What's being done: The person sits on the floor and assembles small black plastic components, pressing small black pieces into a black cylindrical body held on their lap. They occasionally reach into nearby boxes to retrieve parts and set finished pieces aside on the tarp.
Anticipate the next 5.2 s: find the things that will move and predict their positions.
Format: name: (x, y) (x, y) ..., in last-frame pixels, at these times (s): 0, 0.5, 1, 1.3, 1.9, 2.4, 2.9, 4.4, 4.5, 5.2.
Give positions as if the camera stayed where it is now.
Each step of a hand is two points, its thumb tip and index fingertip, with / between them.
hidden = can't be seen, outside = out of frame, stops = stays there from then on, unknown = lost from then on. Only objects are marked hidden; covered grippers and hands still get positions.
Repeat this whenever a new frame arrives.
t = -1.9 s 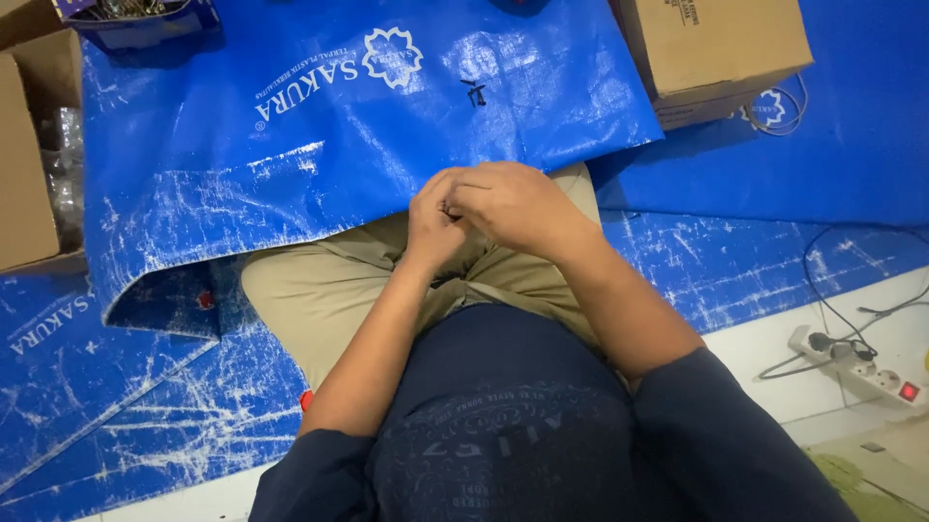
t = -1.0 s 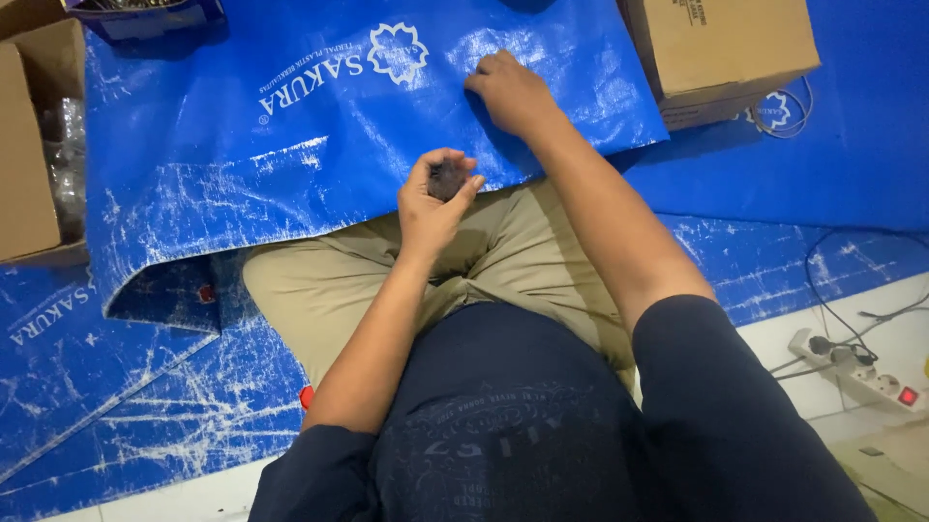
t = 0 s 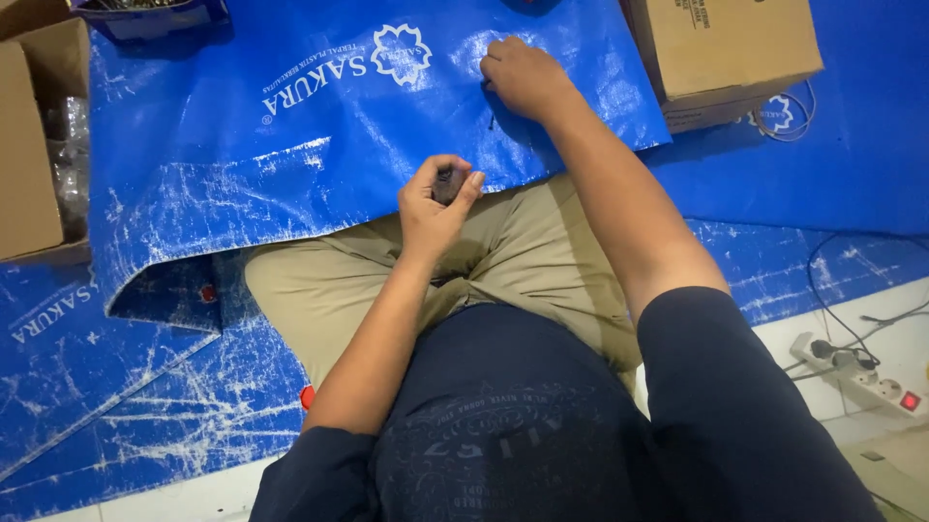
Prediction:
small clear bag of black nails: (449, 184) (445, 185) (440, 187) (442, 184) (434, 191) (458, 201) (452, 195) (450, 197) (443, 193) (432, 191)
left hand: (479, 178)/(466, 170) (477, 179)/(464, 176) (475, 179)/(459, 161) (476, 183)/(458, 162) (468, 186)/(453, 168) (486, 204)/(481, 191) (483, 197)/(467, 163) (484, 209)/(473, 183) (478, 201)/(466, 177) (469, 188)/(452, 191)
right hand: (492, 82)/(491, 71) (497, 73)/(500, 63) (468, 95)/(463, 90) (446, 155)/(441, 151) (443, 185)/(442, 171) (463, 184)/(449, 182) (458, 166)/(459, 156) (465, 142)/(451, 120) (490, 124)/(476, 97) (507, 100)/(499, 96)

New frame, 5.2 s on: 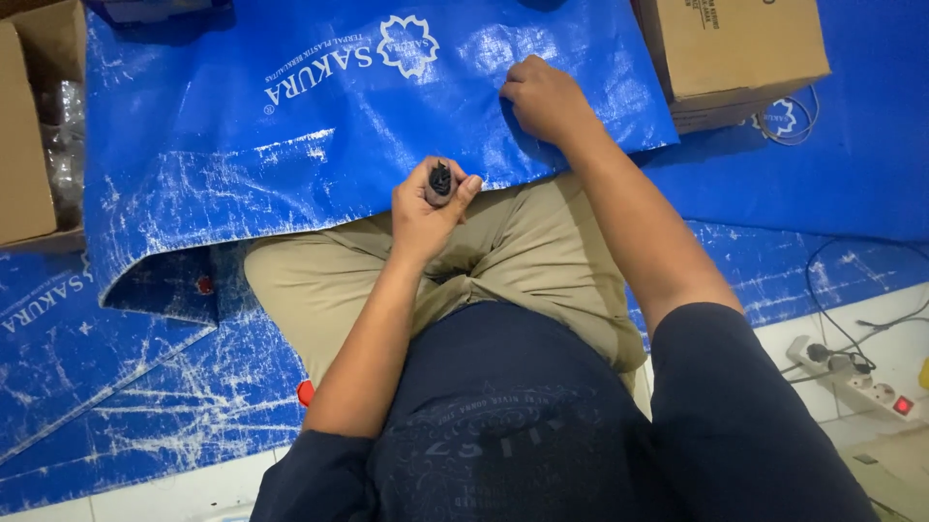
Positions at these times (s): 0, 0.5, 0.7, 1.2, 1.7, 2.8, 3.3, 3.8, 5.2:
small clear bag of black nails: (440, 184) (435, 181) (441, 185) (446, 185) (443, 187) (446, 187) (441, 186) (449, 174) (465, 168)
left hand: (477, 182)/(460, 185) (473, 179)/(455, 177) (479, 182)/(465, 179) (484, 185)/(467, 177) (482, 190)/(465, 172) (481, 191)/(463, 165) (478, 190)/(461, 170) (471, 194)/(449, 160) (456, 182)/(452, 134)
right hand: (514, 96)/(506, 91) (537, 100)/(535, 99) (539, 102)/(529, 93) (543, 93)/(540, 74) (545, 87)/(541, 76) (453, 164)/(454, 154) (461, 194)/(449, 174) (471, 183)/(463, 101) (470, 197)/(469, 168)

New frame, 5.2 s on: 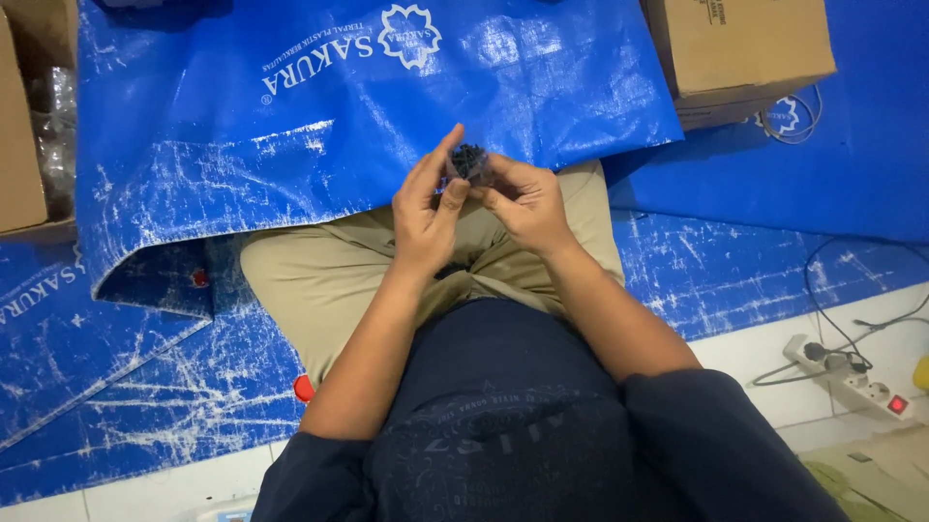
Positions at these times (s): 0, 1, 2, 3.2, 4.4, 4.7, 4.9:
small clear bag of black nails: (467, 165) (472, 164) (435, 140) (447, 142) stops
left hand: (458, 179)/(455, 130) (506, 184)/(462, 120) (459, 129)/(457, 127) (475, 142)/(468, 118) (475, 140)/(473, 131) stops
right hand: (472, 194)/(471, 164) (465, 189)/(485, 154) (504, 60)/(501, 43) outside outside outside outside

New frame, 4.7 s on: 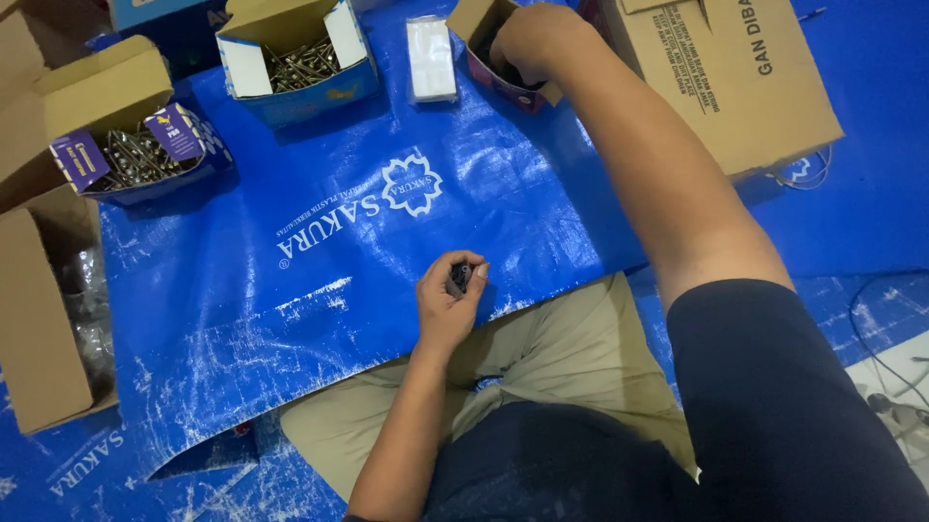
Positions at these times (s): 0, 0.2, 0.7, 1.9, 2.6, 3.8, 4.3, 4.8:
small clear bag of black nails: (459, 278) (458, 279) (461, 278) (470, 300) (458, 310) (530, 316) (577, 304) (552, 255)
left hand: (484, 271)/(479, 261) (483, 270)/(479, 260) (485, 270)/(480, 262) (494, 295)/(490, 284) (482, 297)/(480, 293) (548, 329)/(543, 287) (591, 328)/(576, 329) (544, 240)/(540, 229)
right hand: (538, 63)/(505, 61) (542, 71)/(505, 69) (536, 74)/(511, 61) (514, 192)/(503, 181) (527, 259)/(518, 246) (515, 312)/(526, 254) (534, 311)/(540, 276) (522, 266)/(536, 254)

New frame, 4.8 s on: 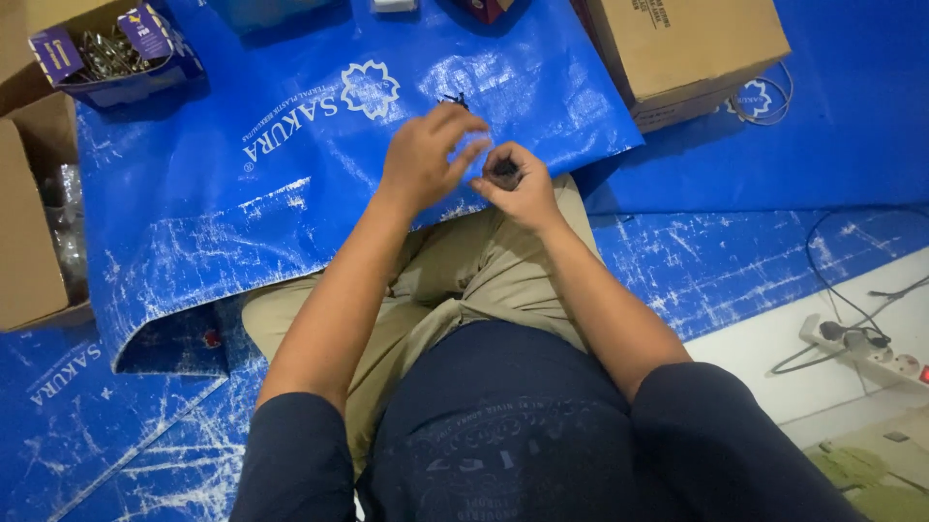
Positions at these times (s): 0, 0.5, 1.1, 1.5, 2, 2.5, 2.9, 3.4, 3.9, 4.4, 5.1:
small clear bag of black nails: (504, 173) (505, 171) (500, 173) (497, 172) (497, 169) (495, 180) (489, 191) (484, 194) (498, 194) (496, 186) (495, 186)
left hand: (485, 142)/(483, 135) (441, 108)/(443, 100) (433, 92)/(429, 84) (431, 90)/(428, 80) (490, 152)/(499, 134) (493, 171)/(492, 163) (483, 171)/(485, 166) (489, 172)/(497, 160) (503, 179)/(517, 150) (480, 178)/(470, 174) (528, 427)/(536, 407)
right hand: (475, 183)/(489, 172) (473, 182)/(483, 162) (471, 185)/(480, 169) (470, 184)/(480, 170) (469, 183)/(475, 164) (460, 191)/(473, 180) (456, 205)/(464, 190) (453, 210)/(458, 199) (464, 199)/(465, 198) (464, 203)/(464, 178) (486, 220)/(497, 145)

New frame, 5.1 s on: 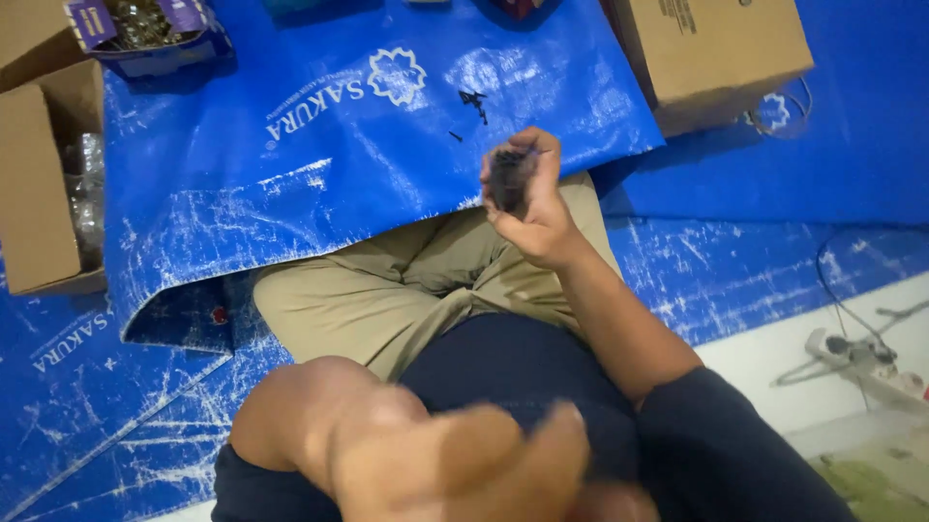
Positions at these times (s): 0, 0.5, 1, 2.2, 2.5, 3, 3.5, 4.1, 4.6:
small clear bag of black nails: (509, 180) (469, 167) (449, 174) (384, 206) (391, 206) (396, 205) (396, 209) (403, 212) (404, 209)
left hand: (550, 411)/(564, 388) (480, 191)/(454, 147) (484, 205)/(446, 141) (416, 194)/(394, 182) (423, 197)/(399, 175) (431, 198)/(410, 177) (432, 199)/(417, 191) (438, 203)/(424, 199) (438, 201)/(422, 189)
right hand: (498, 214)/(514, 139) (467, 203)/(504, 116) (442, 203)/(481, 116) (455, 104)/(446, 91) (474, 119)/(447, 106) (469, 98)/(460, 94) (478, 97)/(471, 97) (441, 91)/(446, 67) (400, 183)/(395, 168)

